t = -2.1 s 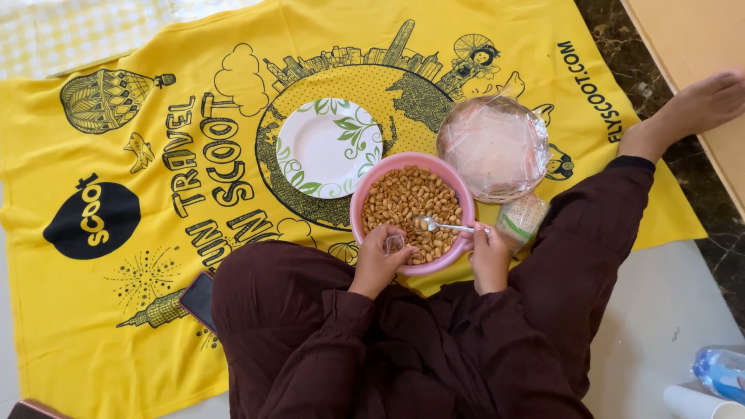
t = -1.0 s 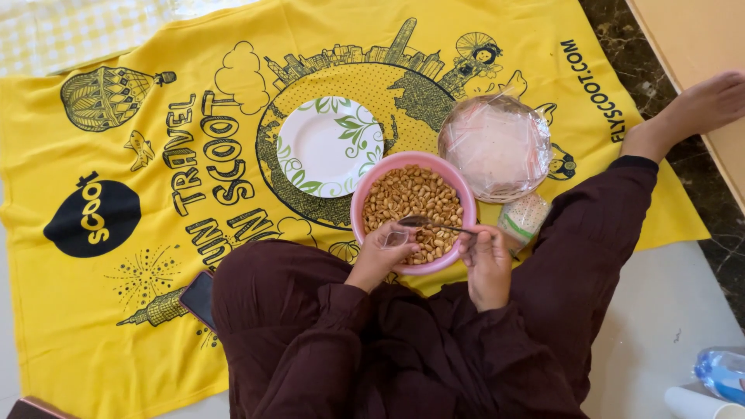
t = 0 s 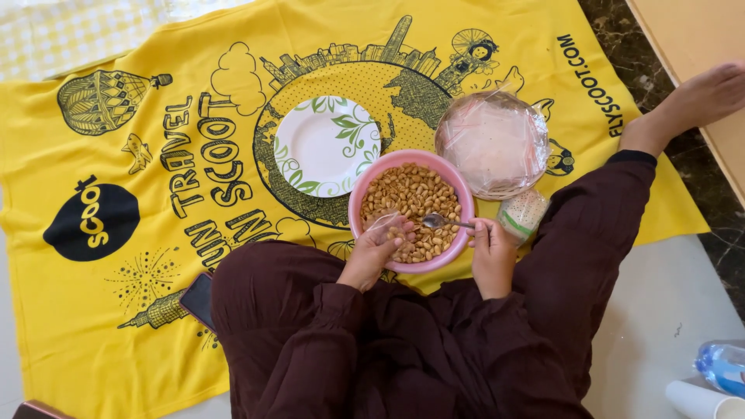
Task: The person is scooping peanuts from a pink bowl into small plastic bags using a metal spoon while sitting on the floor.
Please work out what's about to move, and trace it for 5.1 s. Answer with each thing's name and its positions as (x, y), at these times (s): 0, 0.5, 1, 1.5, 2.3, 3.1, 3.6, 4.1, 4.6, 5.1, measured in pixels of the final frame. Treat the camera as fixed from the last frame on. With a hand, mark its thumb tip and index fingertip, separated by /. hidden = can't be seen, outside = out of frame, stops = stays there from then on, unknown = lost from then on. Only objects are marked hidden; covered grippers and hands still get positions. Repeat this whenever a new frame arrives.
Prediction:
metal spoon: (454, 223) (446, 215) (439, 224) (435, 229) (430, 235) (435, 226) (426, 231) (420, 236) (424, 226) (456, 232)
small clear plastic bag: (388, 229) (378, 231) (376, 236) (373, 237) (370, 236) (377, 238) (392, 245) (391, 244) (388, 242) (376, 238)
left hand: (401, 240)/(400, 215) (396, 228)/(392, 213) (408, 239)/(397, 224) (401, 234)/(386, 233) (395, 231)/(380, 230) (405, 240)/(391, 232) (422, 261)/(409, 249) (424, 263)/(413, 252) (420, 257)/(411, 238) (385, 223)/(380, 219)
right hand: (480, 223)/(471, 223) (466, 223)/(458, 219) (456, 227)/(448, 222) (459, 229)/(448, 227) (457, 235)/(445, 231) (469, 232)/(458, 226) (467, 232)/(455, 226) (462, 236)/(448, 232) (470, 230)/(455, 226) (470, 226)/(463, 227)

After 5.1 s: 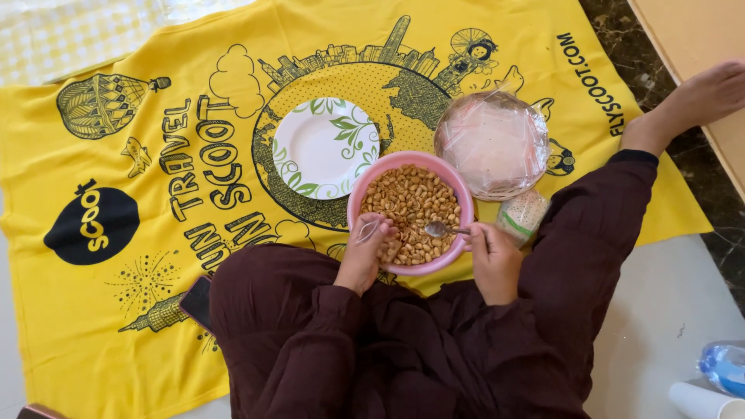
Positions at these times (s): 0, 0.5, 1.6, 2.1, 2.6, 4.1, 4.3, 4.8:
metal spoon: (458, 232) (449, 237) (451, 231) (452, 227) (445, 229) (443, 227) (429, 235) (426, 233)
small clear plastic bag: (377, 237) (377, 235) (374, 235) (384, 241) (379, 237) (393, 245) stops
left hand: (387, 222)/(381, 219) (387, 223)/(381, 203) (396, 229)/(383, 227) (370, 216)/(382, 210) (395, 229)/(391, 221) (417, 256)/(407, 244) (420, 256)/(406, 247) (419, 251)/(410, 240)
right hand: (472, 225)/(465, 226) (459, 229)/(453, 233) (487, 223)/(472, 225) (489, 221)/(474, 222) (482, 224)/(468, 225) (490, 227)/(472, 224) (477, 232)/(458, 230) (479, 234)/(457, 232)

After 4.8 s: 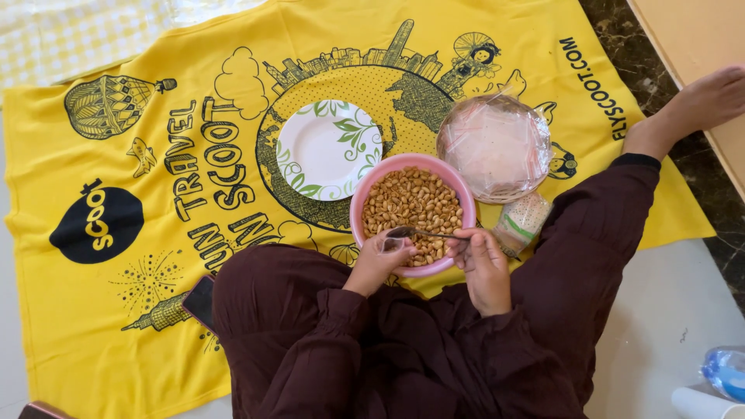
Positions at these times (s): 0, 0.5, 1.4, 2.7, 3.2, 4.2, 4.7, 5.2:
metal spoon: (427, 234) (460, 223) (450, 227) stops
small clear plastic bag: (392, 244) (397, 238) (407, 243) (423, 244) (426, 246) (422, 240) (422, 240) (422, 248)
left hand: (420, 252)/(412, 241) (403, 239)/(406, 228) (420, 257)/(416, 231) (417, 249)/(420, 241) (422, 264)/(420, 241) (422, 263)/(418, 241) (421, 264)/(418, 241) (415, 248)/(419, 244)
right hand: (480, 235)/(459, 233) (496, 223)/(480, 221) (472, 228)/(489, 212) (434, 242)/(432, 237) (446, 238)/(443, 233) (428, 252)/(437, 230) (424, 256)/(432, 233) (435, 245)/(431, 239)

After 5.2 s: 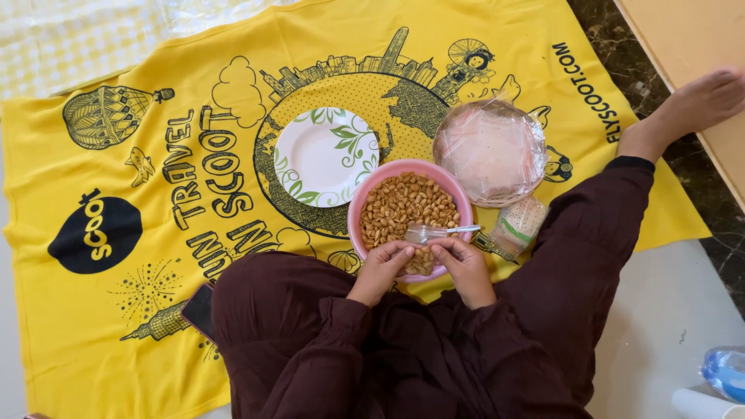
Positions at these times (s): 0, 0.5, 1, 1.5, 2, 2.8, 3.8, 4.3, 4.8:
small clear plastic bag: (419, 250) (420, 250) (410, 246) (326, 171) (307, 172) (306, 179) stops
small clear plastic bag: hidden hidden hidden hidden hidden hidden hidden (528, 158) (410, 228)
left hand: (413, 250)/(417, 246) (422, 260)/(422, 244) (409, 252)/(407, 246) (315, 167)/(321, 166) (297, 176)/(297, 173) (284, 190)/(264, 191) (328, 229)/(320, 217) (358, 224)/(357, 212) (397, 229)/(408, 218)
right hand: (433, 247)/(429, 241) (431, 247)/(428, 240) (430, 253)/(428, 237) (443, 248)/(438, 236) (443, 248)/(438, 236) (498, 215)/(492, 206) (483, 168)/(495, 147) (526, 165)/(531, 156) (415, 260)/(424, 243)

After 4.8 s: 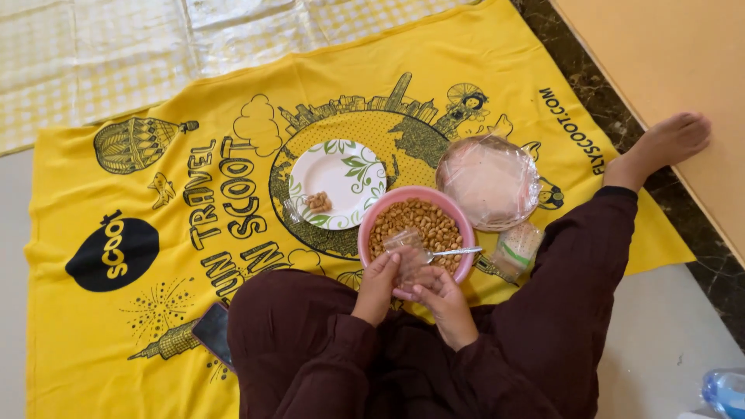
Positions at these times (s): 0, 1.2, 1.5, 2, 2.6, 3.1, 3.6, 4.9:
small clear plastic bag: (407, 256) (417, 268) (435, 268) (429, 272) (420, 275) (417, 277) (411, 273) (413, 270)
left hand: (395, 257)/(406, 246) (430, 296)/(425, 281) (427, 293)/(426, 282) (420, 291)/(425, 279) (416, 291)/(420, 282) (417, 291)/(412, 282) (422, 288)/(416, 281) (422, 291)/(421, 285)
right hand: (412, 286)/(421, 270) (423, 294)/(426, 286) (423, 297)/(423, 290) (426, 295)/(425, 292) (421, 299)/(421, 288) (420, 295)/(424, 283) (419, 294)/(420, 278) (427, 291)/(424, 278)

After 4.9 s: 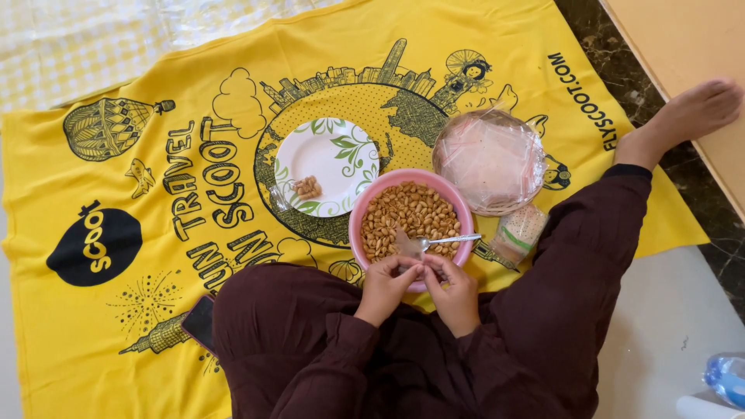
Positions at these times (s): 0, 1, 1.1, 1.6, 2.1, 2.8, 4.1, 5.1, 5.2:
small clear plastic bag: (411, 249) (419, 263) (419, 263) (418, 265) (421, 265) (423, 269) (419, 256) (422, 260) (426, 264)
left hand: (420, 271)/(420, 264) (419, 274)/(412, 283) (419, 274)/(411, 283) (419, 272)/(410, 280) (419, 273)/(411, 284) (432, 278)/(425, 249) (405, 257)/(395, 237) (420, 276)/(412, 229) (425, 289)/(435, 252)
right hand: (425, 271)/(422, 257) (425, 276)/(422, 270) (424, 276)/(421, 269) (419, 279)/(416, 269) (426, 277)/(423, 272) (432, 272)/(429, 269) (441, 263)/(442, 259) (444, 263)/(438, 257) (436, 269)/(431, 262)

